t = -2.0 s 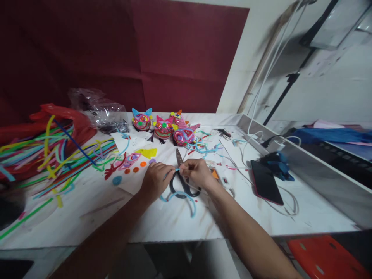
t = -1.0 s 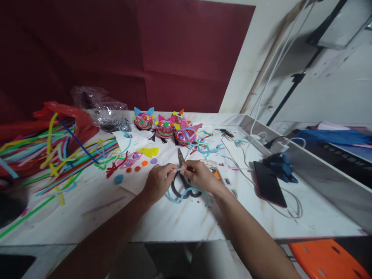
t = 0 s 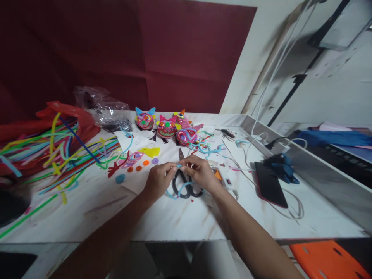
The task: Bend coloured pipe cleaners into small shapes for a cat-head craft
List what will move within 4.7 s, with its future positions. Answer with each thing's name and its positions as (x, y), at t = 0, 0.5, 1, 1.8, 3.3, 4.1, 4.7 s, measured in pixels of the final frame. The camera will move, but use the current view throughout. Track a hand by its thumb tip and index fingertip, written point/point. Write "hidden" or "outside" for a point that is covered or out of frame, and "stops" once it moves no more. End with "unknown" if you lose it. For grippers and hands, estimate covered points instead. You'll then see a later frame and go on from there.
light blue pipe cleaner: (174, 195) (175, 191) (179, 191) (179, 195) (171, 182) (168, 189) (169, 187)
right hand: (181, 167)/(179, 165) (183, 172)/(179, 175) (183, 174)/(180, 173) (181, 168)/(181, 167) (179, 166)/(179, 170) (179, 168)/(176, 166) (179, 164)/(178, 166)

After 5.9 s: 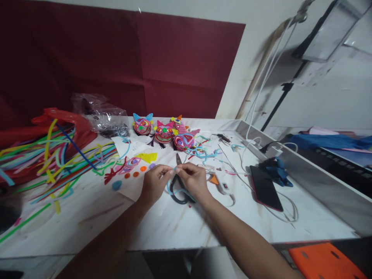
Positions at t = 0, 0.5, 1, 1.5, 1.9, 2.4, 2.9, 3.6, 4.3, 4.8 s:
light blue pipe cleaner: (169, 188) (171, 191) (169, 187) (174, 192) (177, 188) stops

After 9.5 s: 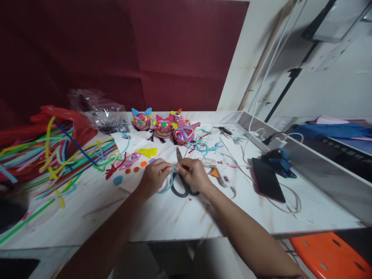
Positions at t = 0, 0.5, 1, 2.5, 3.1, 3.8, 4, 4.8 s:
light blue pipe cleaner: (171, 178) (175, 176) (171, 175) (174, 166) stops

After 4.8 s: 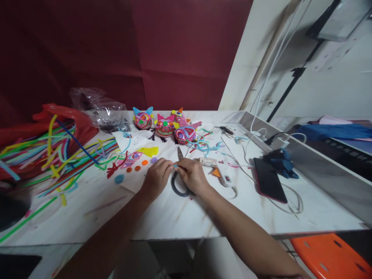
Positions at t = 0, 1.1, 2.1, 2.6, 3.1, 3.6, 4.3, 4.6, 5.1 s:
right hand: (175, 168)/(170, 168) (178, 166)/(173, 168) (175, 167)/(171, 165) (177, 165)/(174, 166) (175, 163)/(176, 161) (175, 166)/(174, 162) (179, 164)/(177, 164) (177, 162)/(176, 162) (175, 163)/(174, 161)

